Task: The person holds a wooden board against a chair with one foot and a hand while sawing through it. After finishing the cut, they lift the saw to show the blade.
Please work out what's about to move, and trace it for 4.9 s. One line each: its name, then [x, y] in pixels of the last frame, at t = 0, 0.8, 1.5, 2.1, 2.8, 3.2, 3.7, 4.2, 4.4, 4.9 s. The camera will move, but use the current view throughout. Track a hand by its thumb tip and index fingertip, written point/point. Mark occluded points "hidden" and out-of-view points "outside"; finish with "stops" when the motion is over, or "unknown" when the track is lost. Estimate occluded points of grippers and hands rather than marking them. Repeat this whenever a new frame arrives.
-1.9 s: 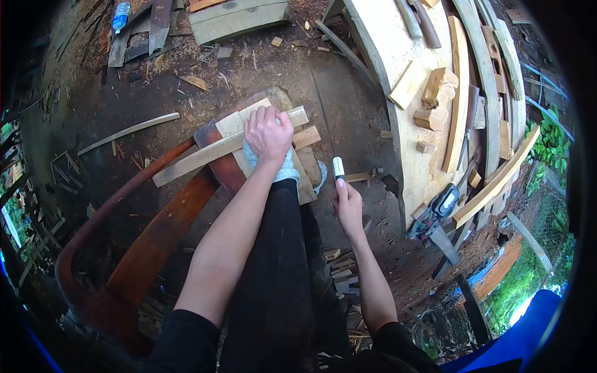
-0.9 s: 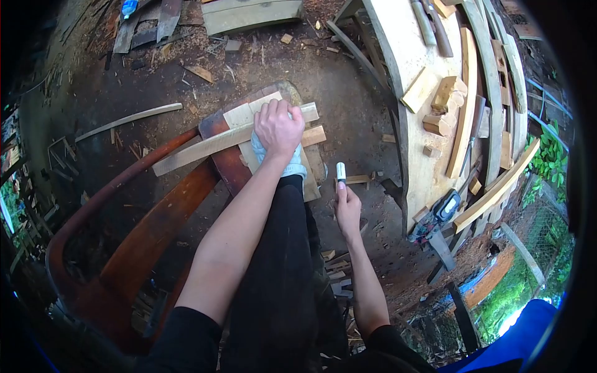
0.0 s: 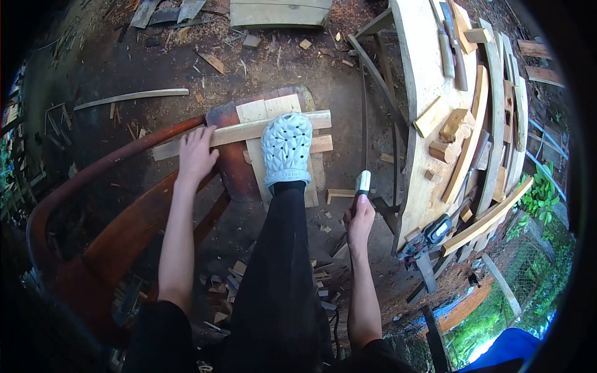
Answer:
hand saw with black and white handle: [366, 152] [338, 146] [338, 149] [333, 139] [341, 128] [336, 133] [336, 149] [334, 139] [334, 163] [335, 138]
left hand: [214, 146]/[213, 128] [225, 146]/[223, 129] [263, 129]/[252, 116] [304, 104]/[299, 113] stops
right hand: [361, 194]/[353, 209] [341, 205]/[341, 214] [338, 202]/[335, 206] [331, 187]/[330, 192] [332, 171]/[333, 179] [331, 174]/[336, 185] [328, 191]/[332, 201] [329, 179]/[332, 187] [328, 205]/[333, 214] [330, 178]/[336, 189]

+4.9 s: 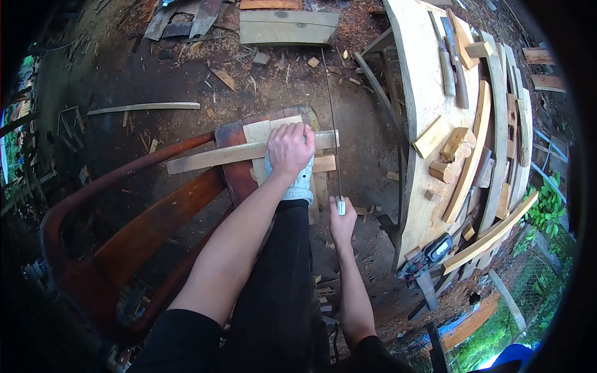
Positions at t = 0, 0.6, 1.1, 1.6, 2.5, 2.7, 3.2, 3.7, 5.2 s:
hand saw with black and white handle: [338, 159] [341, 180] [339, 164] [341, 183] [339, 155] [338, 151] [341, 184] [337, 150] [340, 196]
right hand: [331, 197]/[337, 208] [333, 219]/[336, 230] [331, 205]/[334, 213] [334, 224]/[337, 230] [333, 191]/[336, 201] [338, 185]/[337, 196] [339, 227]/[336, 238] [337, 187]/[336, 200] [340, 239]/[338, 247]

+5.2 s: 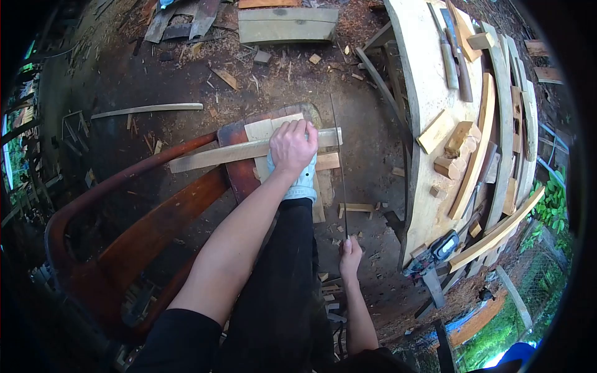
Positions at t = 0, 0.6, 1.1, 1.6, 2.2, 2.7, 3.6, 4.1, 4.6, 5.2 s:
hand saw with black and white handle: [344, 194] [340, 175] [339, 149] [339, 189] [337, 146] [342, 195] [340, 178] [342, 210] [337, 134] [347, 193]
right hand: [345, 238]/[343, 245] [340, 221]/[339, 228] [344, 187]/[342, 201] [336, 233]/[336, 240] [339, 180]/[339, 193] [342, 238]/[340, 248] [340, 220]/[338, 231] [341, 256]/[338, 264] [338, 172]/[336, 187] [347, 239]/[345, 251]

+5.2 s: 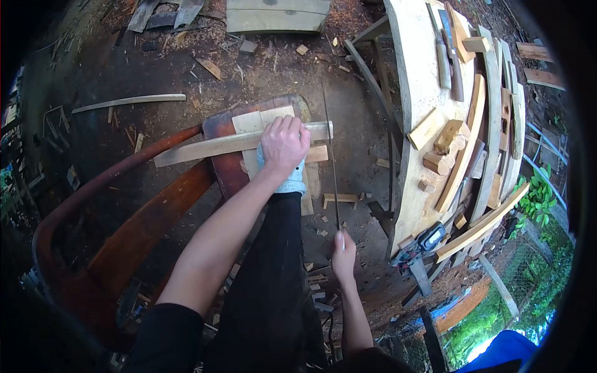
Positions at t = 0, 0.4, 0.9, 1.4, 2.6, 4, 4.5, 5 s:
hand saw with black and white handle: [336, 186] [332, 159] [333, 154] [337, 219] [332, 141] [330, 139] [342, 217] [330, 133]
right hand: [337, 232]/[335, 244] [333, 198]/[328, 211] [337, 192]/[331, 204] [339, 265]/[336, 273] [329, 174]/[328, 188] [327, 175]/[323, 190] [345, 273]/[340, 279] [333, 166]/[325, 186]

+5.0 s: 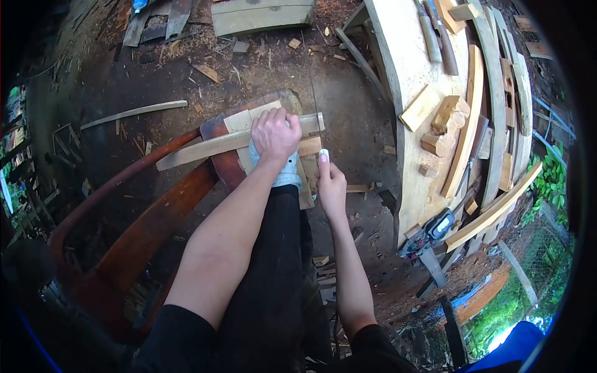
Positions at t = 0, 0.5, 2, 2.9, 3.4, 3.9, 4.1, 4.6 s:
hand saw with black and white handle: [318, 123] [338, 222] [322, 133] [318, 125] [329, 211] [320, 131] [321, 135] [327, 197]
right hand: [324, 157]/[319, 177] [341, 274]/[339, 280] [317, 176]/[320, 185] [316, 172]/[318, 176] [325, 264]/[328, 260] [314, 179]/[317, 181] [313, 183]/[318, 185] [324, 242]/[328, 240]

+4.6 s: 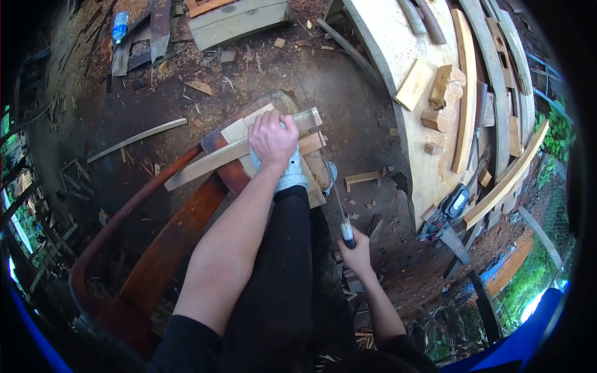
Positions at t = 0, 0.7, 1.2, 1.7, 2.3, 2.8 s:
hand saw with black and white handle: [336, 191] [318, 139] [321, 132] [324, 128] [317, 136] [330, 110]
long pale wooden board: [242, 147] [243, 147] [238, 147] [231, 150] [234, 151] [230, 154]
left hand: [283, 116]/[281, 120] [284, 115]/[279, 120] [282, 116]/[280, 121] [282, 117]/[278, 123] [281, 116]/[279, 121] [285, 106]/[304, 109]
right hand: [339, 237]/[343, 235] [320, 185]/[324, 178] [325, 177]/[326, 186] [340, 171]/[333, 192] [329, 177]/[333, 190] [373, 157]/[335, 192]

